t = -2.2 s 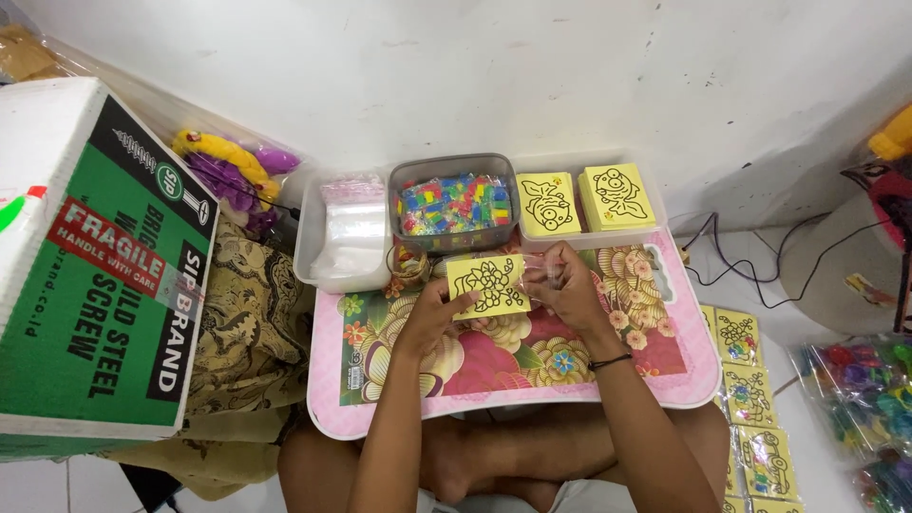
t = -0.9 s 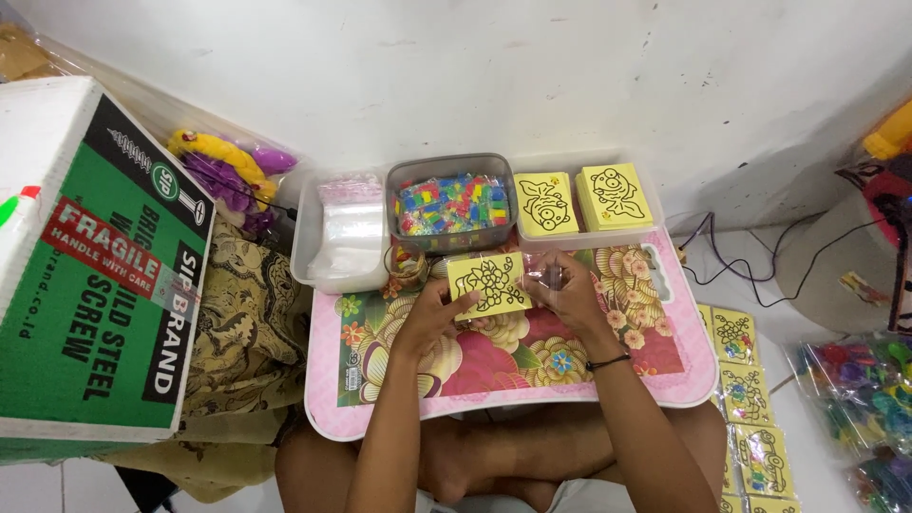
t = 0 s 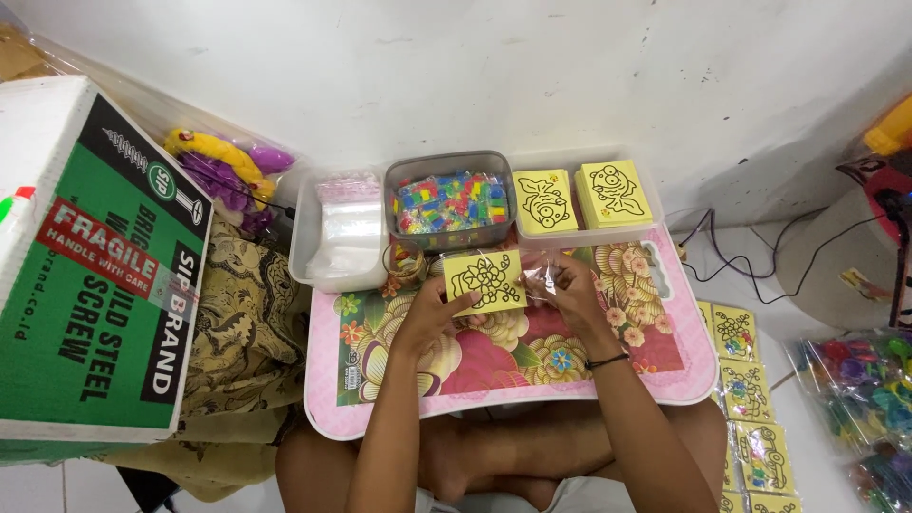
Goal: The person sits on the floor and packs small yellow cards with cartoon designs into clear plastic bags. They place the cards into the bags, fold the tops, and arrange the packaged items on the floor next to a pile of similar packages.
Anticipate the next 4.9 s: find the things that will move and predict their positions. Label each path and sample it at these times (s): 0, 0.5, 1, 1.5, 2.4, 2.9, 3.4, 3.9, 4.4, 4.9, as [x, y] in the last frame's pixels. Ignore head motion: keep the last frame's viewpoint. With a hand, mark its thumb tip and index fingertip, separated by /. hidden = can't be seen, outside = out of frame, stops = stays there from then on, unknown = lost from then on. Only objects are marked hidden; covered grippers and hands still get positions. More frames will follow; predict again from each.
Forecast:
right hand: [523, 273]/[529, 269] [553, 273]/[527, 279] [527, 289]/[537, 293] [556, 261]/[556, 272] [535, 273]/[532, 263] [519, 291]/[524, 300] [522, 287]/[525, 294] [519, 288]/[530, 299] [514, 300]/[530, 301] [510, 306]/[514, 292]

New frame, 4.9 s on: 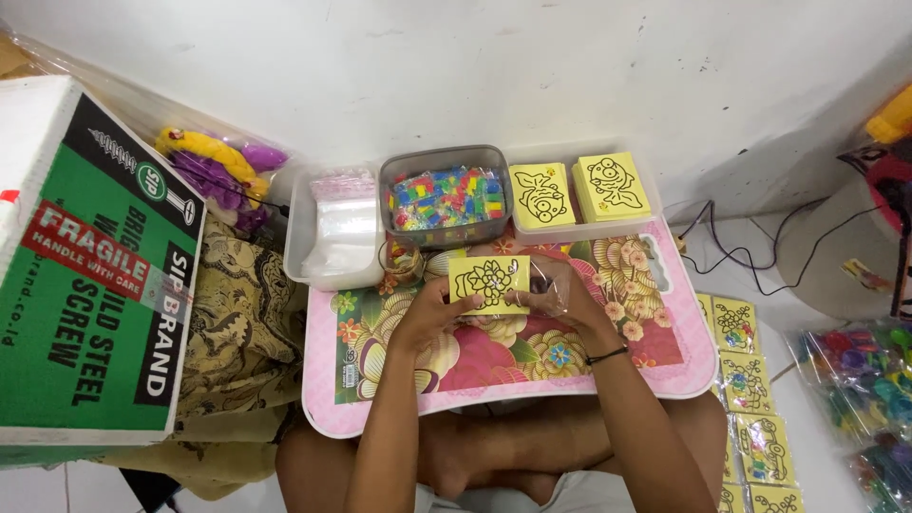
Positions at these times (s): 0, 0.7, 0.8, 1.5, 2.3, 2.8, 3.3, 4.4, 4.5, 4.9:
clear plastic bag: [536, 286] [537, 285] [537, 283] [534, 286] [533, 285] [532, 285] [531, 285] [526, 268] stops
right hand: [507, 301]/[511, 287] [507, 296]/[510, 283] [508, 295]/[512, 283] [508, 294]/[520, 294] [508, 299]/[512, 290] [509, 299]/[515, 292] [511, 299]/[514, 292] [538, 245]/[538, 271] [581, 238]/[531, 257] [545, 259]/[518, 271]

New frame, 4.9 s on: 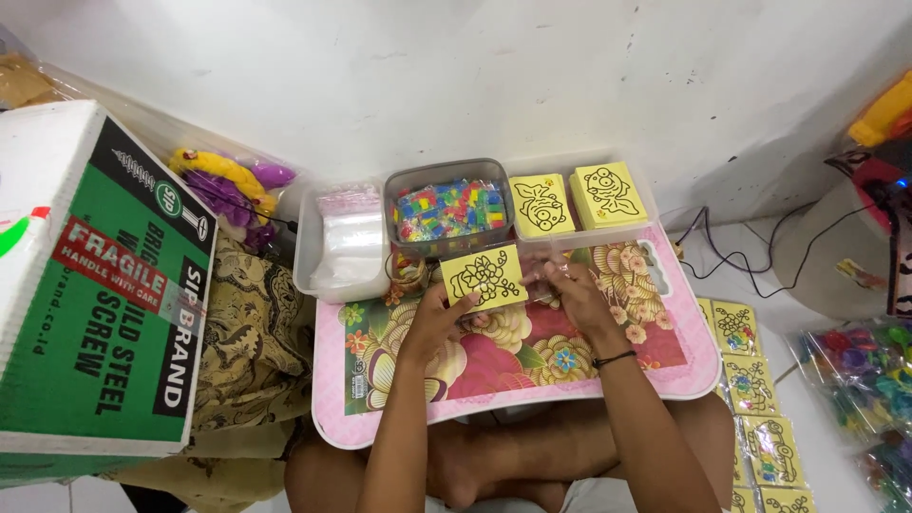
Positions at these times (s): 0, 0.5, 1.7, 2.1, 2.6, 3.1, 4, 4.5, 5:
right hand: [547, 264]/[521, 277] [519, 290]/[507, 289] [517, 301]/[502, 293] [533, 270]/[512, 272] [554, 251]/[540, 264] [537, 267]/[523, 255] [524, 270]/[519, 284] [538, 275]/[501, 285] [538, 275]/[515, 258]

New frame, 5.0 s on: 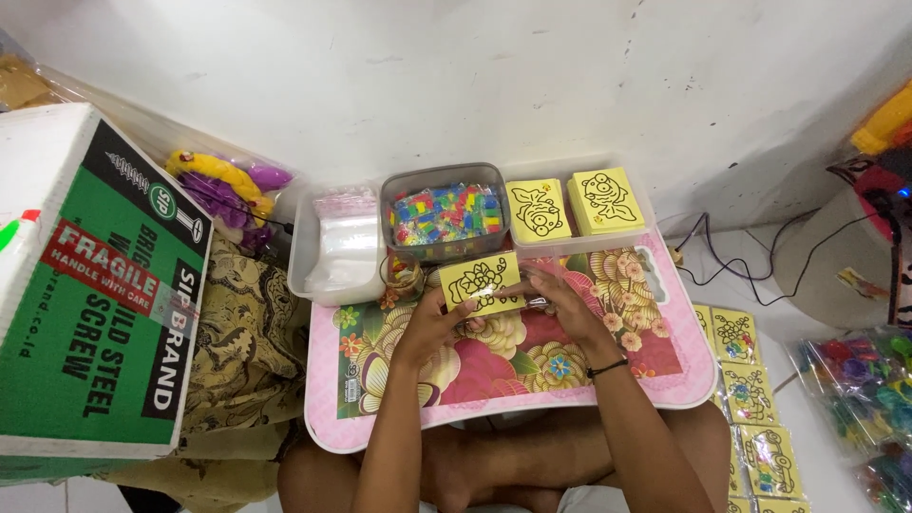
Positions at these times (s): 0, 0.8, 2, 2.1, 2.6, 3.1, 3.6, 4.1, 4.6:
right hand: [536, 280]/[513, 262] [533, 280]/[504, 285] [572, 249]/[534, 266] [579, 253]/[543, 266] [579, 244]/[572, 257] [586, 220]/[606, 201] [595, 221]/[606, 202] [595, 219]/[605, 207] [518, 187]/[515, 178]

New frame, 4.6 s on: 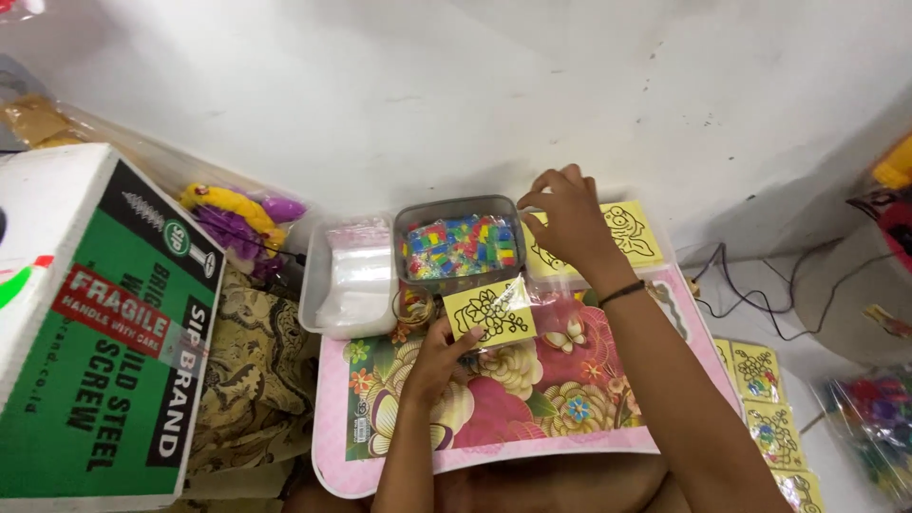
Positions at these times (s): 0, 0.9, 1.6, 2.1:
small packet of colorful pieces: hidden [500, 234] [554, 263] [550, 304]
right hand: [527, 220]/[523, 212] [502, 240]/[497, 239] [556, 261]/[570, 260] [544, 315]/[550, 294]

